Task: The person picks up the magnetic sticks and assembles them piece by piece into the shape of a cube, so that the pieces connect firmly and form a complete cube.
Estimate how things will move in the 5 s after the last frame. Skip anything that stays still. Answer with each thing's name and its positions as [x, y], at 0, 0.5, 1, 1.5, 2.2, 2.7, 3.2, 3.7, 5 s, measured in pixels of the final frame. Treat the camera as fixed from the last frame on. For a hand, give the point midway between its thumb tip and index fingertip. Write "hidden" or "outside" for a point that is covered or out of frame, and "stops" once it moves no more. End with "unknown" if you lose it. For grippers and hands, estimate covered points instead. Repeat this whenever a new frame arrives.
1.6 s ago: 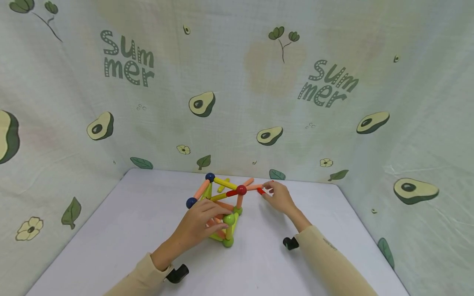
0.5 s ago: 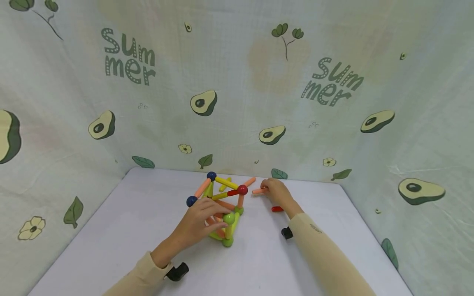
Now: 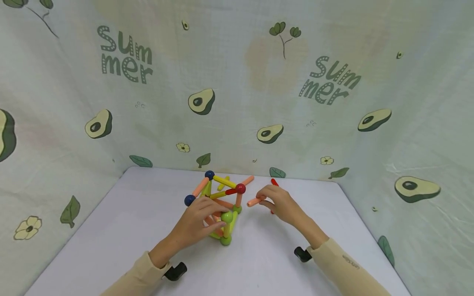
long peach magnetic stick: [256, 201] [242, 207] [237, 207] [235, 206] [235, 203] [229, 206] [219, 209] stops
short red magnetic stick: [281, 211] [281, 211] [281, 211] [281, 211] [281, 211] [281, 211] [281, 211] [277, 211] [225, 223]
left hand: [227, 222] [227, 223] [229, 223] [233, 223] [231, 224] [216, 222] [206, 216] [206, 215] [200, 214]
right hand: [259, 205] [245, 210] [241, 208] [241, 205] [241, 194] [242, 201] [239, 210] [276, 211] [225, 228]

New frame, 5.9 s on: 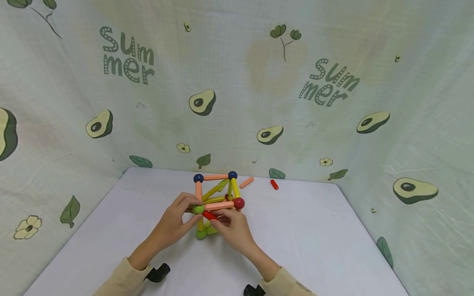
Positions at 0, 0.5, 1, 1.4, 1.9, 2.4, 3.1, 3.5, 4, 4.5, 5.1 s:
long peach magnetic stick: [247, 182] [247, 182] [247, 182] [247, 182] [246, 183] [246, 197] [247, 232] [232, 228] [230, 228] [238, 224] [235, 226]
right hand: [210, 221] [212, 220] [254, 218] [254, 192] [247, 188] [249, 200] [244, 234] [227, 232] [225, 232] [236, 233] [235, 231]

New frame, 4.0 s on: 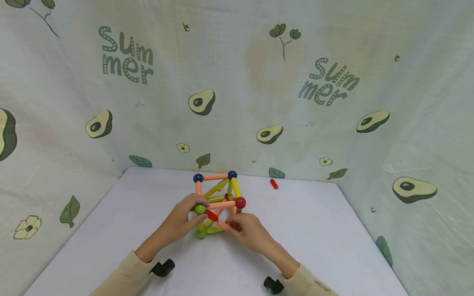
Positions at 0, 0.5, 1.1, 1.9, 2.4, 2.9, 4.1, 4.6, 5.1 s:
long peach magnetic stick: [221, 205] [221, 205] [221, 205] [221, 205] [221, 205] [222, 206] [227, 204] [230, 208] [233, 213]
short red magnetic stick: [212, 215] [212, 215] [211, 215] [211, 215] [212, 215] [212, 216] [216, 214] [218, 219] [224, 224]
left hand: [208, 214] [208, 214] [208, 215] [208, 214] [208, 214] [209, 216] [213, 216] [217, 221] [220, 228]
right hand: [225, 231] [236, 233] [234, 231] [233, 231] [227, 230] [226, 226] [243, 223] [267, 192] [275, 187]

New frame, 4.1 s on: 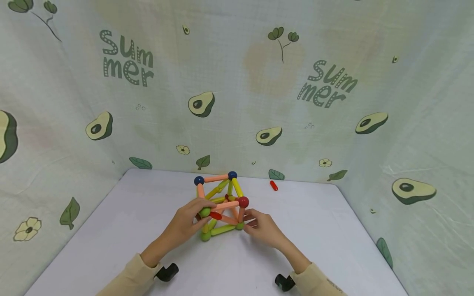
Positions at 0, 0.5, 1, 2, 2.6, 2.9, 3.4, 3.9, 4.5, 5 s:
magnetic stick-and-ball cube frame: [221, 206] [222, 210] [224, 213] [222, 214] [220, 219] [220, 219] [221, 219] [215, 219] [209, 219] [208, 219]
long peach magnetic stick: [226, 206] [229, 210] [232, 214] [231, 215] hidden hidden hidden [229, 220] [223, 219] [222, 219]
short red magnetic stick: [216, 215] [218, 220] [223, 226] [222, 226] [228, 232] [229, 233] [229, 232] [222, 233] [217, 233] [215, 233]
long peach magnetic stick: [230, 220] [232, 224] [235, 228] [236, 229] [238, 231] [239, 232] [239, 231] [232, 230] [226, 230] [225, 230]
short red magnetic stick: [273, 186] [273, 186] [274, 186] [245, 184] [211, 201] [207, 202] [210, 203] [203, 205] [197, 205] [195, 205]
left hand: [213, 217] [216, 222] [220, 229] [202, 193] [200, 200] [199, 202] [206, 202] [199, 204] [192, 204] [190, 204]
right hand: [243, 224] [267, 194] [274, 189] [247, 188] [211, 206] [208, 206] [210, 206] [233, 186] [225, 191] [224, 193]

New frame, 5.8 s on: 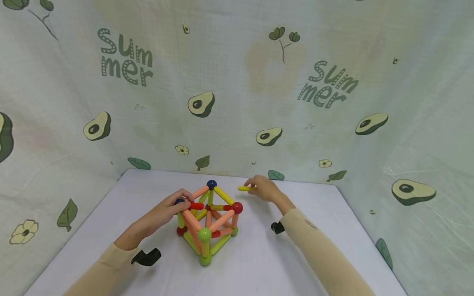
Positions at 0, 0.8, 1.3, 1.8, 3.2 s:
long yellow magnetic stick: [247, 188] [233, 199] [222, 205] stops
right hand: [248, 192] [232, 203] [221, 211] stops

